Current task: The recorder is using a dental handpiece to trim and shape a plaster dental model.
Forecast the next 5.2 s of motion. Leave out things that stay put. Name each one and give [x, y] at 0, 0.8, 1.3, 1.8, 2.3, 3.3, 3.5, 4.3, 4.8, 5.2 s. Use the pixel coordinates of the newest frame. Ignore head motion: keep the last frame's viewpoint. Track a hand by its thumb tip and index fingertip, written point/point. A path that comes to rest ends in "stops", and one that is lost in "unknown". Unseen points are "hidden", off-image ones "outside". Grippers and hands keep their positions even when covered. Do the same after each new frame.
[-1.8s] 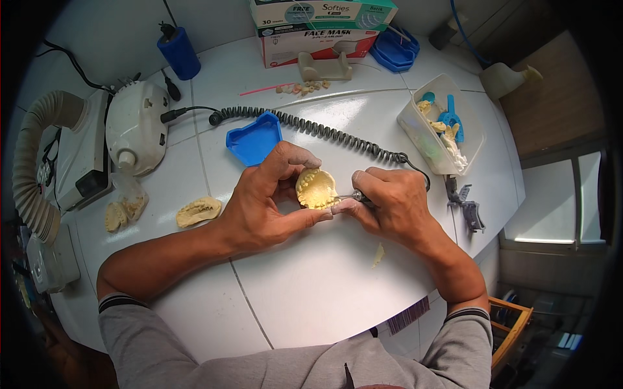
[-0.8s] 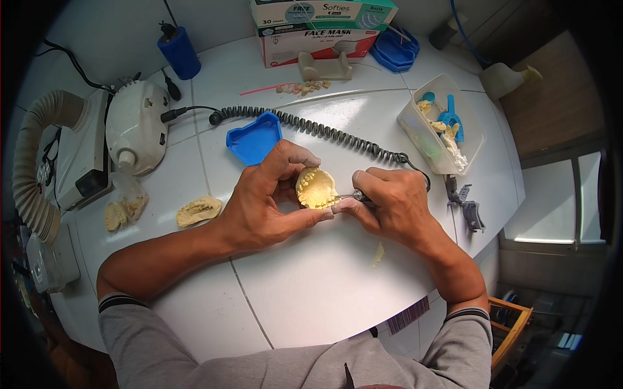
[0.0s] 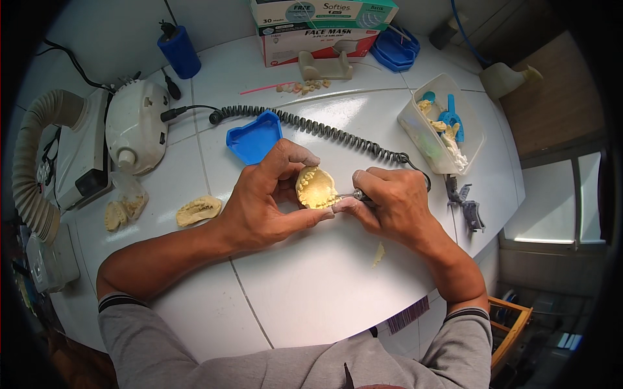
yellow plaster dental model: [315, 188] [316, 188] [320, 183] [321, 176] [319, 172] [320, 181] stops
dental handpiece with coiled cord: [363, 195] [374, 181] [363, 185] [359, 183] [362, 175] [361, 185] stops
left hand: [321, 220]/[318, 165] [320, 219]/[318, 165] [320, 213]/[326, 156] [322, 207]/[328, 153] [322, 197]/[313, 152] [323, 203]/[312, 161] [323, 203]/[312, 161] [319, 204]/[313, 161] stops
right hand: [333, 207]/[363, 192] [336, 209]/[374, 182] [330, 210]/[368, 185] [326, 204]/[364, 183] [331, 191]/[368, 176] [331, 204]/[367, 184] [332, 201]/[367, 184] [334, 198]/[368, 185] stops

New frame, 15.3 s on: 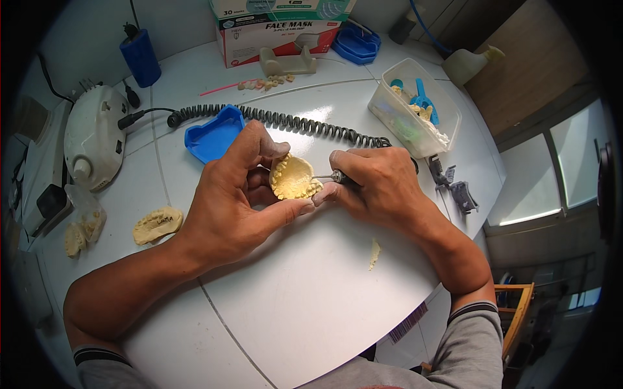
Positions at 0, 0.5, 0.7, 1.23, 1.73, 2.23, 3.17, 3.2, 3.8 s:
left hand: [304, 203]/[279, 157] [297, 208]/[286, 154] [295, 206]/[286, 151] [290, 204]/[288, 153] [296, 206]/[288, 149] [300, 212]/[296, 144] [299, 210]/[299, 151] [299, 210]/[299, 152] [296, 214]/[307, 147]
right hand: [313, 196]/[346, 177] [319, 195]/[348, 174] [313, 199]/[350, 174] [309, 216]/[346, 177] [310, 215]/[348, 178] [313, 207]/[355, 173] [314, 212]/[351, 174] [315, 212]/[351, 174] [317, 205]/[352, 175]

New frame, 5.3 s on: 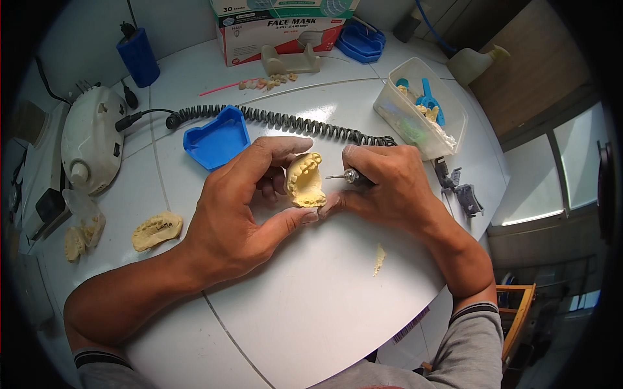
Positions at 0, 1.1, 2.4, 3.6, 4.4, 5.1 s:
yellow plaster dental model: [306, 181] [315, 181] [319, 178] [319, 179] [312, 196] [306, 204]
dental handpiece with coiled cord: [356, 177] [366, 196] [380, 201] [382, 189] [370, 217] [374, 220]
left hand: [301, 217]/[302, 150] [291, 204]/[303, 176] [298, 201]/[309, 155] [302, 213]/[310, 153] [313, 231]/[315, 157] [307, 239]/[325, 152]
right hand: [322, 208]/[356, 175] [333, 195]/[317, 163] [332, 192]/[327, 154] [333, 191]/[327, 147] [321, 232]/[314, 157] [331, 209]/[319, 173]

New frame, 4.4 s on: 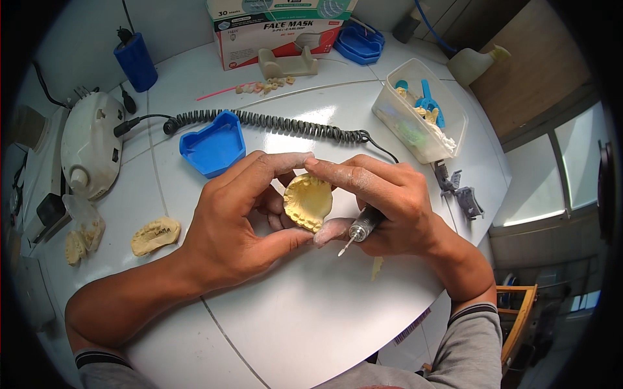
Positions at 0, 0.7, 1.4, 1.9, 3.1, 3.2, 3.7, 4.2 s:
yellow plaster dental model: [308, 201] [302, 209] [288, 207] [290, 210] [291, 217] stops
dental handpiece with coiled cord: [366, 223] [370, 225] [338, 180] [348, 204] [336, 212] stops
left hand: [310, 236]/[310, 161] [303, 244]/[321, 157] [305, 235]/[277, 188] [311, 241]/[279, 194] [303, 245]/[286, 188] [303, 246]/[287, 189] [303, 246]/[287, 189] [306, 246]/[284, 194]
right hand: [317, 237]/[309, 163] [327, 213]/[314, 178] [329, 194]/[346, 178] [339, 214]/[353, 199] [333, 223]/[339, 208] stops

